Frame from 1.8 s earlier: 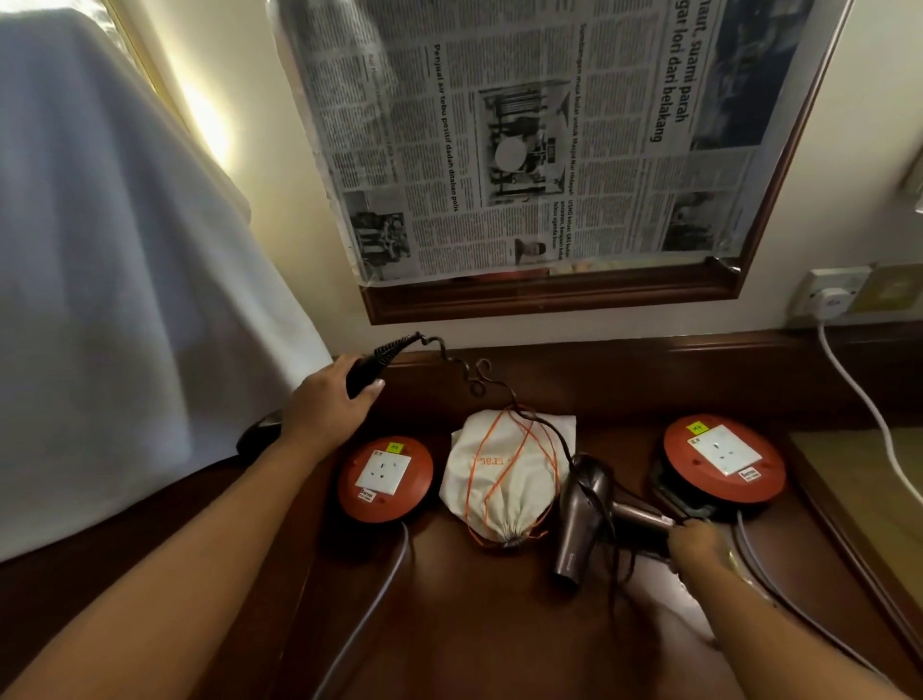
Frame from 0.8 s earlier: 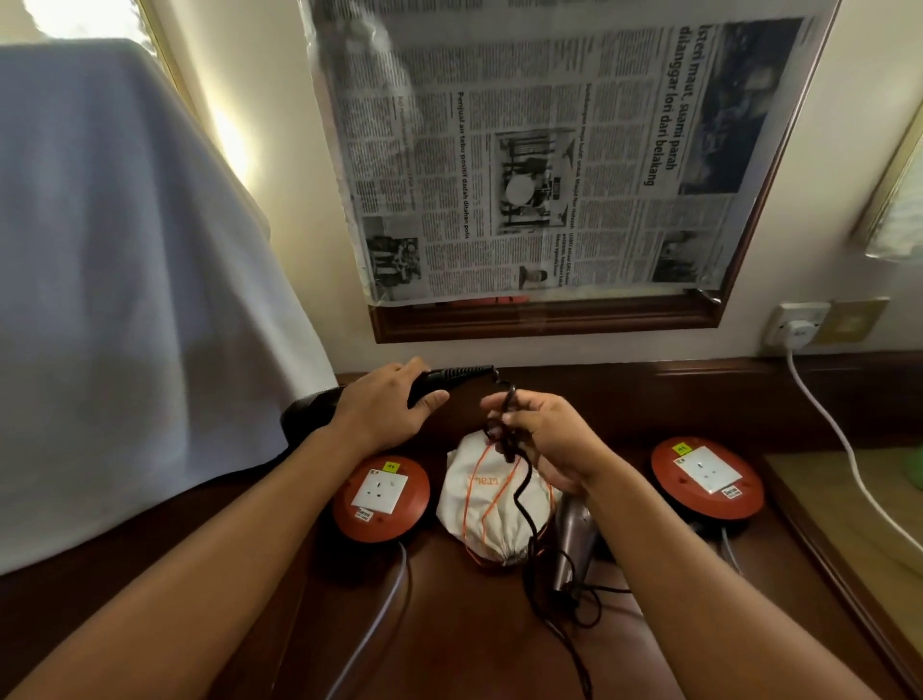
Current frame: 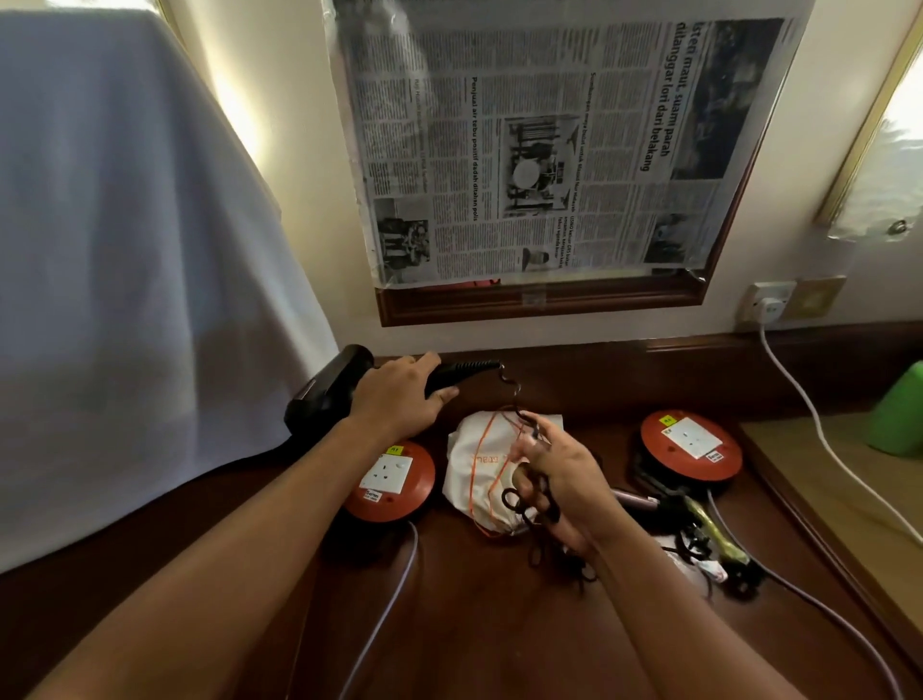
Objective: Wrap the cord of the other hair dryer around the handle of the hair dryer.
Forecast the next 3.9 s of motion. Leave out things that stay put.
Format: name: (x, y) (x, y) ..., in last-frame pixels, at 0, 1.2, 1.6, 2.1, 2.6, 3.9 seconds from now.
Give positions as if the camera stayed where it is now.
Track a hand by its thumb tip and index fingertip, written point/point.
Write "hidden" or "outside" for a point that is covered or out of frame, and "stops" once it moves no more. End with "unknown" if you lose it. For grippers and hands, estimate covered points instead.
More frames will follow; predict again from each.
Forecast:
black hair dryer with cord: (361, 384) (433, 382) (442, 391) (441, 392) (452, 374) (430, 373)
left hand: (456, 383)/(437, 358) (546, 386)/(514, 372) (550, 390)/(519, 381) (528, 359)/(493, 364) (538, 346)/(514, 359) (536, 357)/(500, 360)
right hand: (520, 436)/(507, 422) (542, 332)/(541, 343) (556, 315)/(549, 319) (582, 375)/(570, 361) (578, 403)/(570, 422) (576, 333)/(574, 347)

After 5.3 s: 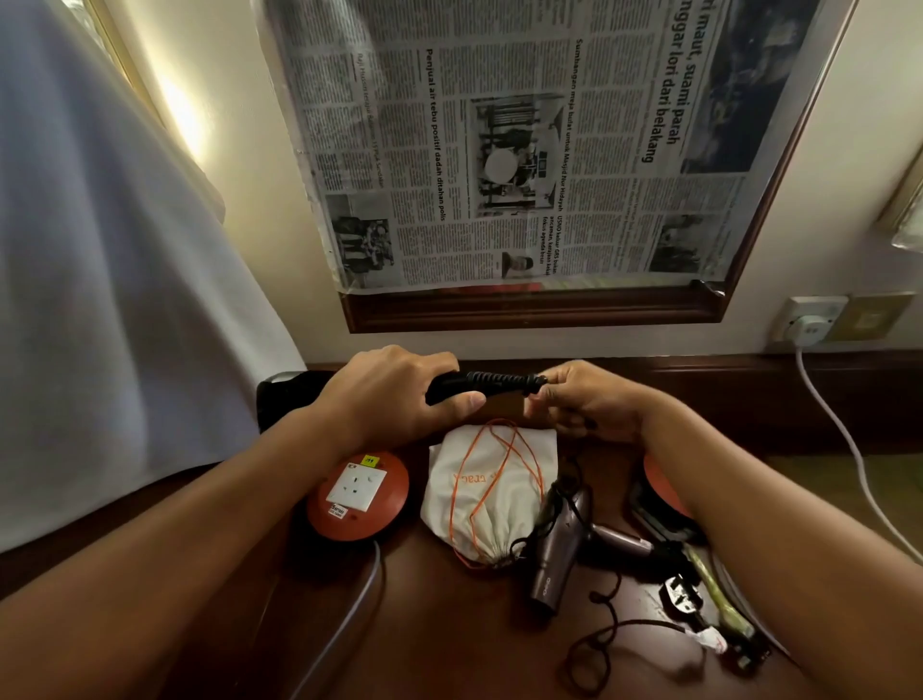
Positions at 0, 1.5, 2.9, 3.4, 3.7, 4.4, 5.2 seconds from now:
black hair dryer with cord: (352, 395) (356, 396) (356, 417) (350, 416) (350, 417) (356, 408) (358, 398)
left hand: (482, 396)/(455, 381) (470, 365)/(437, 357) (492, 419)/(463, 403) (486, 413)/(449, 404) (482, 404)/(444, 402) (478, 377)/(440, 367) (487, 373)/(453, 371)
right hand: (519, 397)/(525, 414) (518, 432)/(494, 418) (520, 371)/(520, 378) (512, 344)/(508, 349) (512, 367)/(508, 371) (513, 426)/(503, 459) (517, 435)/(513, 464)

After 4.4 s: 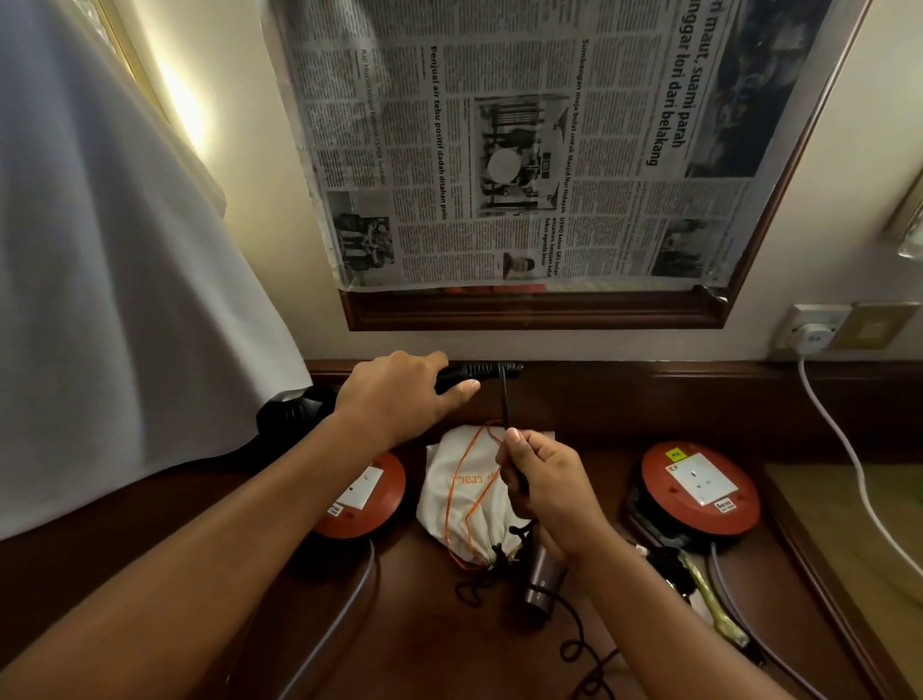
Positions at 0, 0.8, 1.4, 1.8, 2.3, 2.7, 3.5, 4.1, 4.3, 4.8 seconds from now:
black hair dryer with cord: (352, 407) (354, 396) (356, 405) (351, 406) (348, 412) (353, 417) (353, 402) (362, 404) (365, 413) (370, 434)
left hand: (475, 379)/(438, 367) (484, 375)/(450, 372) (494, 419)/(463, 401) (499, 426)/(471, 395) (492, 412)/(456, 394) (489, 396)/(450, 389) (481, 375)/(445, 367) (489, 385)/(454, 381) (495, 403)/(463, 393) (511, 446)/(480, 417)
right hand: (509, 429)/(499, 461) (513, 438)/(509, 467) (521, 384)/(529, 395) (524, 342)/(534, 364) (522, 366)/(525, 387) (532, 399)/(519, 425) (509, 436)/(503, 476) (514, 421)/(539, 462) (516, 416)/(509, 435) (521, 374)/(526, 385)

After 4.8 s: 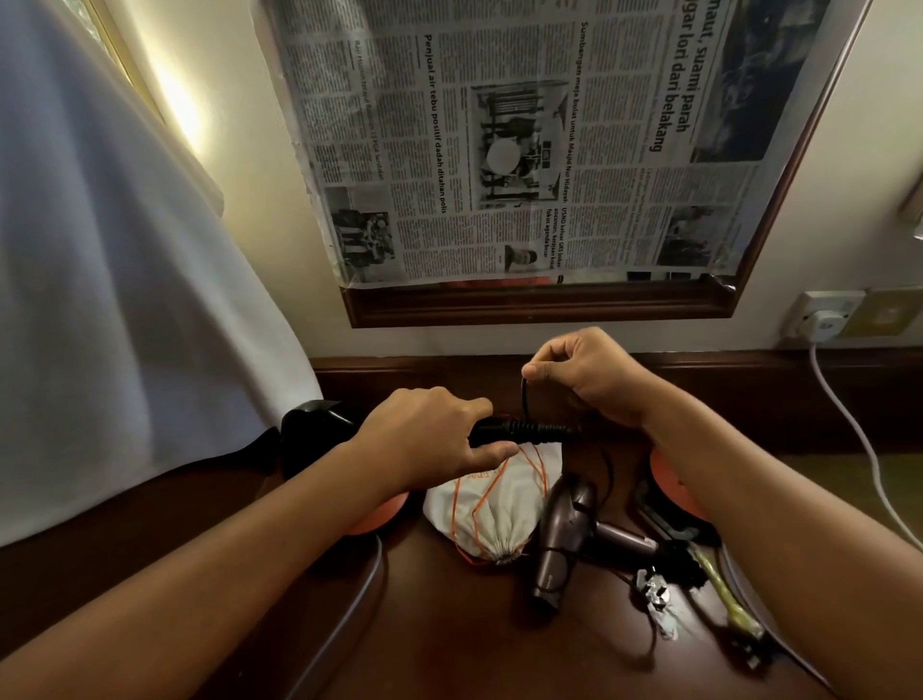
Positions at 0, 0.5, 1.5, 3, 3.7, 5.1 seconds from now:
black hair dryer with cord: (372, 432) (365, 431) (359, 407) (373, 415) (365, 428) (371, 424)
left hand: (514, 442)/(483, 412) (494, 416)/(457, 409) (481, 379)/(447, 365) (500, 409)/(466, 401) (476, 430)/(473, 400) (478, 412)/(465, 384)
right hand: (524, 369)/(529, 379) (516, 381)/(517, 387) (501, 435)/(496, 462) (527, 416)/(526, 435) (522, 353)/(530, 366) (510, 470)/(507, 499)

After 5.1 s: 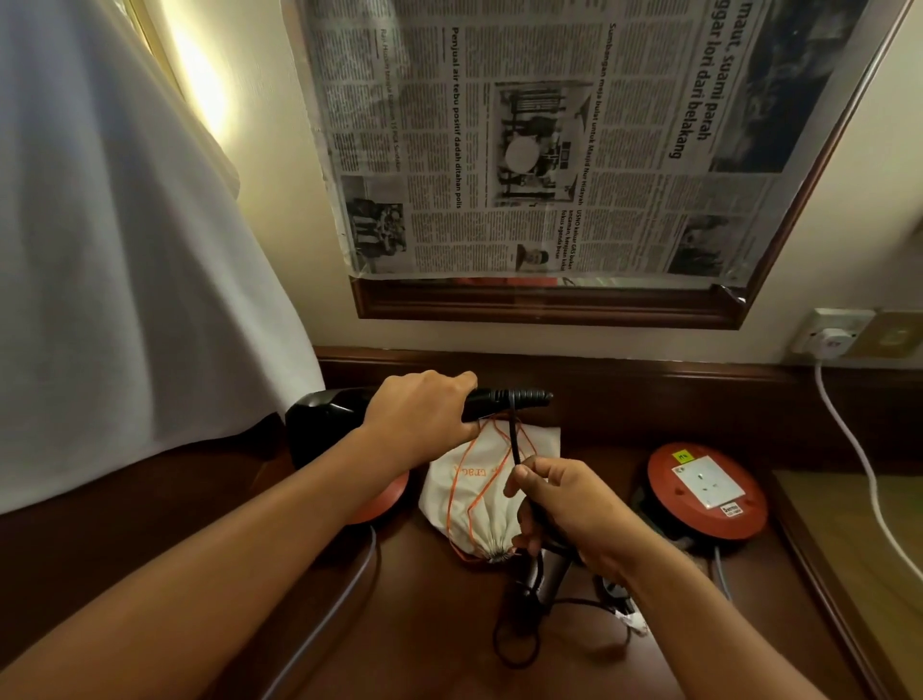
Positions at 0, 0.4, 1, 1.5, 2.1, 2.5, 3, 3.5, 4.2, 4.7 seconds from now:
black hair dryer with cord: (375, 414) (373, 414) (374, 407) (375, 414) (378, 416) (374, 441) (377, 452) (379, 449) (373, 453) (351, 406)
left hand: (482, 408)/(471, 379) (482, 405)/(468, 380) (484, 391)/(470, 376) (482, 416)/(470, 402) (489, 431)/(476, 415) (491, 458)/(485, 431) (488, 463)/(485, 445) (484, 442)/(472, 419) (484, 439)/(471, 416) (471, 393)/(456, 367)
right hand: (512, 468)/(506, 497) (524, 515)/(494, 497) (516, 488)/(501, 492) (510, 454)/(505, 475) (541, 429)/(541, 434) (544, 400)/(542, 402) (528, 408)/(525, 417) (532, 474)/(512, 482) (514, 569)/(506, 562) (499, 521)/(480, 507)

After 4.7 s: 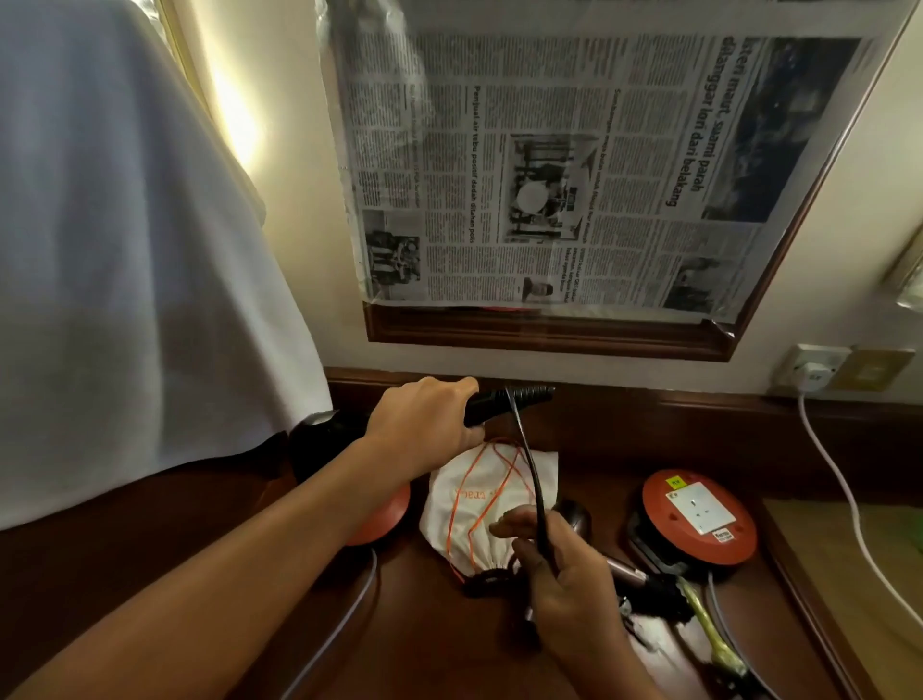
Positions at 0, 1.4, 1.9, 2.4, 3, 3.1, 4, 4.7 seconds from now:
black hair dryer with cord: (375, 429) (371, 466) (374, 503) (372, 510) (375, 505) (376, 506) (391, 500) (434, 522)
left hand: (486, 418)/(472, 393) (487, 512)/(483, 492) (476, 539)/(480, 518) (486, 498)/(470, 472) (487, 500)/(476, 470) (493, 496)/(477, 466) (492, 488)/(483, 458) (394, 480)/(414, 488)
right hand: (515, 541)/(498, 528) (544, 468)/(535, 470) (541, 477)/(529, 478) (527, 516)/(514, 529) (511, 551)/(522, 553) (506, 548)/(516, 545) (531, 492)/(530, 455) (550, 501)/(552, 470)

